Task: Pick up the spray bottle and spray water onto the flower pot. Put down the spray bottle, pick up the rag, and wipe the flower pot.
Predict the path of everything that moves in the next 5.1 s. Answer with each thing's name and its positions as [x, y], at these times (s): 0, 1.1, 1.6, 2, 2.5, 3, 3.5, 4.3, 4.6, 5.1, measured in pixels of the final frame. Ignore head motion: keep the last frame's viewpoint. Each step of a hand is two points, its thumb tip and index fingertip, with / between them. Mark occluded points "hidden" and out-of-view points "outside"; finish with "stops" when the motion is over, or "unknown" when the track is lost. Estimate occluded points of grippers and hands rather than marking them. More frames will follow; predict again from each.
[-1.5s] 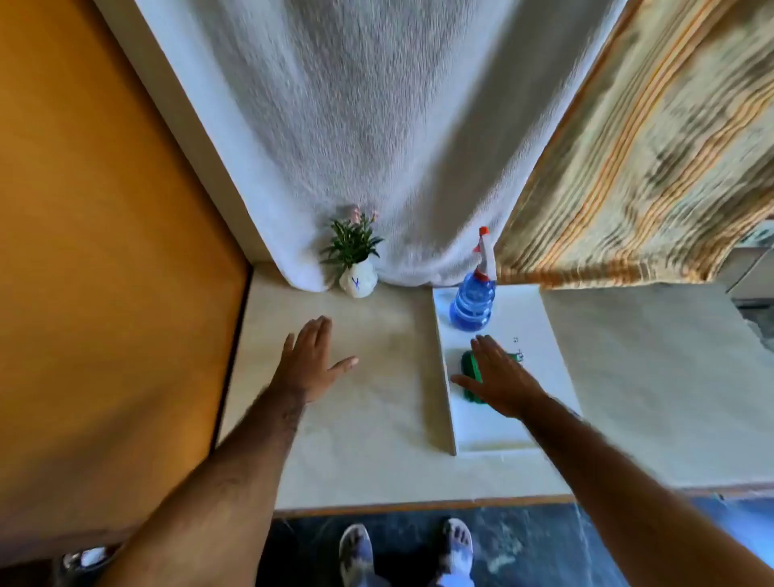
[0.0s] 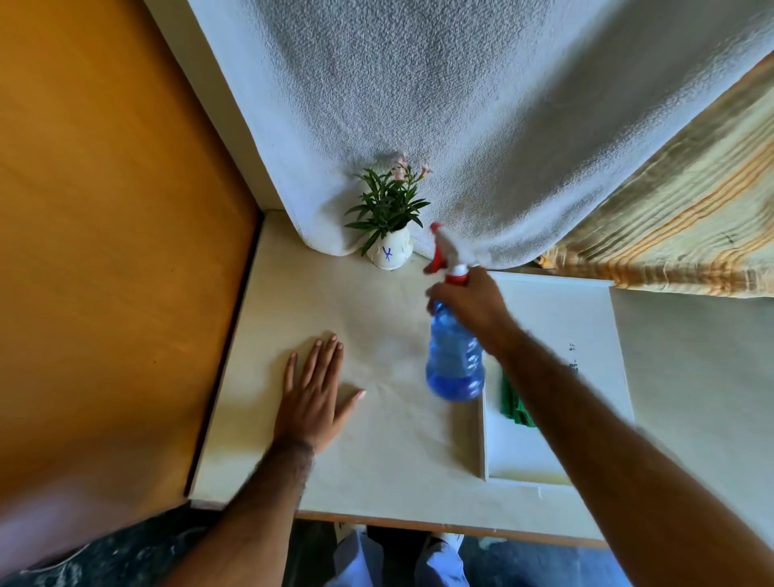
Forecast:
blue spray bottle: [453, 339] [426, 353] [543, 271] [545, 287] stops
green rag: [519, 402] [519, 402] [519, 402] [519, 402] [519, 402] [524, 373] [384, 274] [375, 277] [370, 264] [371, 275]
right hand: [434, 297]/[431, 281] [396, 294]/[401, 295] [544, 237]/[549, 220] [543, 255]/[552, 242] [511, 420]/[544, 375] [542, 404]/[532, 364] [396, 288]/[377, 273] [387, 292]/[368, 280] [387, 269]/[366, 264] [385, 286]/[363, 281]

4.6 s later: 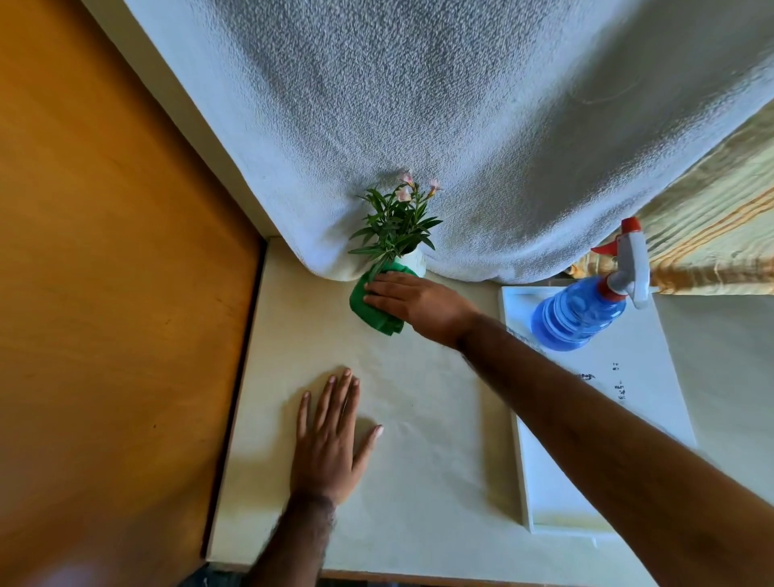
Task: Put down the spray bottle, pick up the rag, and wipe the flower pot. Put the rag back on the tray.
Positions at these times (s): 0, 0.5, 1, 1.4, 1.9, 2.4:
green rag: [381, 298] [382, 311] [395, 316] [396, 330] [575, 398] [581, 422]
right hand: [400, 298]/[376, 293] [399, 318]/[375, 314] [426, 324]/[392, 312] [432, 324]/[393, 311] [610, 430]/[584, 385] [550, 467]/[567, 395]

